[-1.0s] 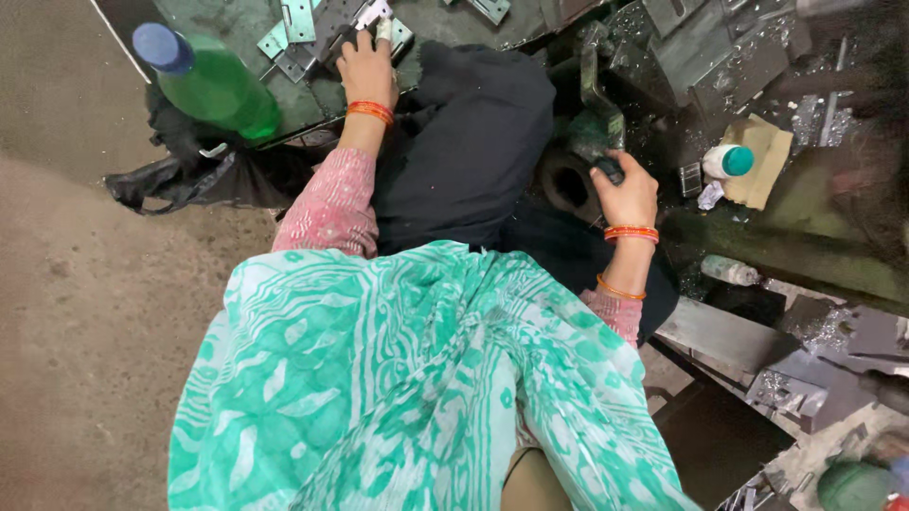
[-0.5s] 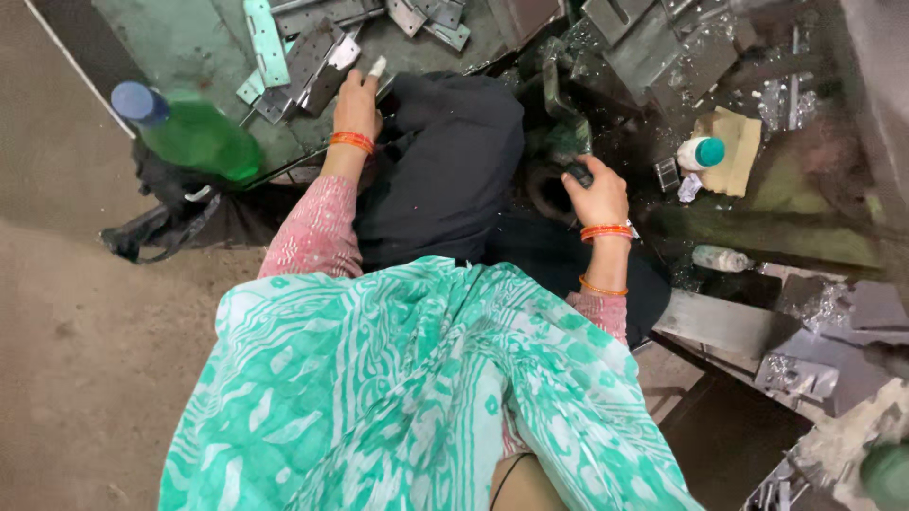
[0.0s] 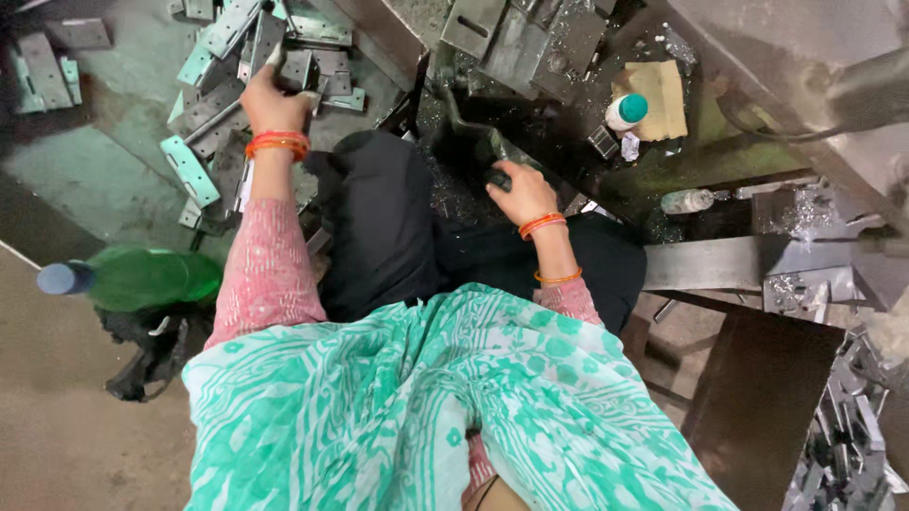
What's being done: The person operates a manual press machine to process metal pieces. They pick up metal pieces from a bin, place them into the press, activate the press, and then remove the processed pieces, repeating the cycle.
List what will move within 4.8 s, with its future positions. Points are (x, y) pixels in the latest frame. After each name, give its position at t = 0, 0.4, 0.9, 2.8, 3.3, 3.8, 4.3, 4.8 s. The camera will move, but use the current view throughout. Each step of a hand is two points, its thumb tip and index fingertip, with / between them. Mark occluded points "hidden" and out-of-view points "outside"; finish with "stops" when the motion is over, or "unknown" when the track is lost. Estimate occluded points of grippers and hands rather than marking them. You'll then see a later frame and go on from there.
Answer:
steel hinge: (294, 70) (518, 44) (523, 39) hidden hidden hidden (517, 46) (526, 43)
metal press lever with black grip: (497, 175) (498, 179) (498, 184) (492, 209) (490, 217) (504, 179) (501, 178) (526, 201)
left hand: (317, 93)/(283, 48) (510, 112)/(515, 70) (502, 95)/(538, 60) unknown
right hand: (489, 188)/(496, 166) (492, 193)/(499, 170) (494, 200)/(503, 175) (483, 215)/(486, 190) (479, 213)/(485, 187) (499, 196)/(508, 172) (493, 190)/(504, 172) (542, 141)/(565, 105)

